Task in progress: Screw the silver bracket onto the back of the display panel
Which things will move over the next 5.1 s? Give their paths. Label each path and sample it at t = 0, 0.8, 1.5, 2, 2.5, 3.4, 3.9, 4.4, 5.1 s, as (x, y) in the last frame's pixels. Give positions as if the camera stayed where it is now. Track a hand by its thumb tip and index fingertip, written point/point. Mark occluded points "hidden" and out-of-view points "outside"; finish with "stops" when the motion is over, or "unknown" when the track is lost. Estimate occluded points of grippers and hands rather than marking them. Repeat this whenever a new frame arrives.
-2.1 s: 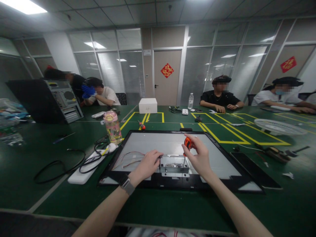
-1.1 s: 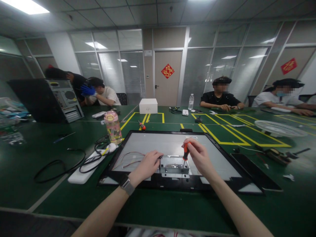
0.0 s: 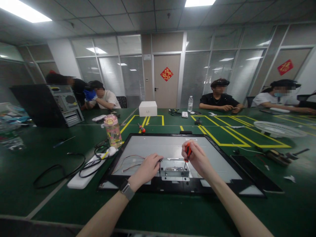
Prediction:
orange and black screwdriver: (188, 153) (188, 154) (187, 154) (187, 154) (189, 155) (189, 156) (189, 155) (189, 155) (194, 155)
right hand: (190, 143)/(186, 148) (191, 144)/(186, 150) (192, 143)/(185, 150) (192, 143)/(185, 149) (194, 145)/(187, 151) (193, 143)/(186, 150) (192, 144)/(186, 150) (194, 144)/(186, 150) (201, 139)/(194, 157)

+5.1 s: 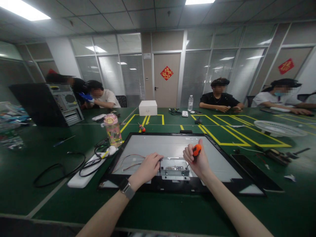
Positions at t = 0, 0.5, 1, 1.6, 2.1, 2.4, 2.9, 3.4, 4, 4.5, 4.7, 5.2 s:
orange and black screwdriver: (195, 154) (215, 147) (195, 151) (195, 155) (195, 155) (195, 155) (195, 155) (197, 155) (180, 151) (179, 152) (178, 153) (175, 156)
right hand: (201, 138)/(194, 156) (225, 132)/(217, 145) (196, 152)/(194, 151) (187, 177)/(177, 157) (187, 175)/(179, 157) (187, 175)/(180, 158) (186, 158)/(183, 150) (196, 158)/(193, 154) (181, 146)/(184, 144) (179, 149)/(182, 145) (177, 151)/(180, 145) (172, 157)/(173, 146)

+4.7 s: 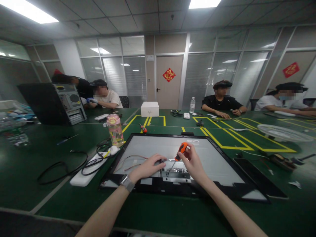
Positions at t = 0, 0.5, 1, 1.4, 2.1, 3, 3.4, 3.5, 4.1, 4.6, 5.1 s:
right hand: (178, 152)/(182, 146) (174, 158)/(174, 147) (182, 154)/(178, 149) (184, 153)/(178, 148) (179, 156)/(177, 148) (181, 154)/(180, 145) (179, 155)/(179, 146) (181, 155)/(179, 145) (180, 156)/(177, 147) (180, 155)/(178, 145) (183, 154)/(179, 140)

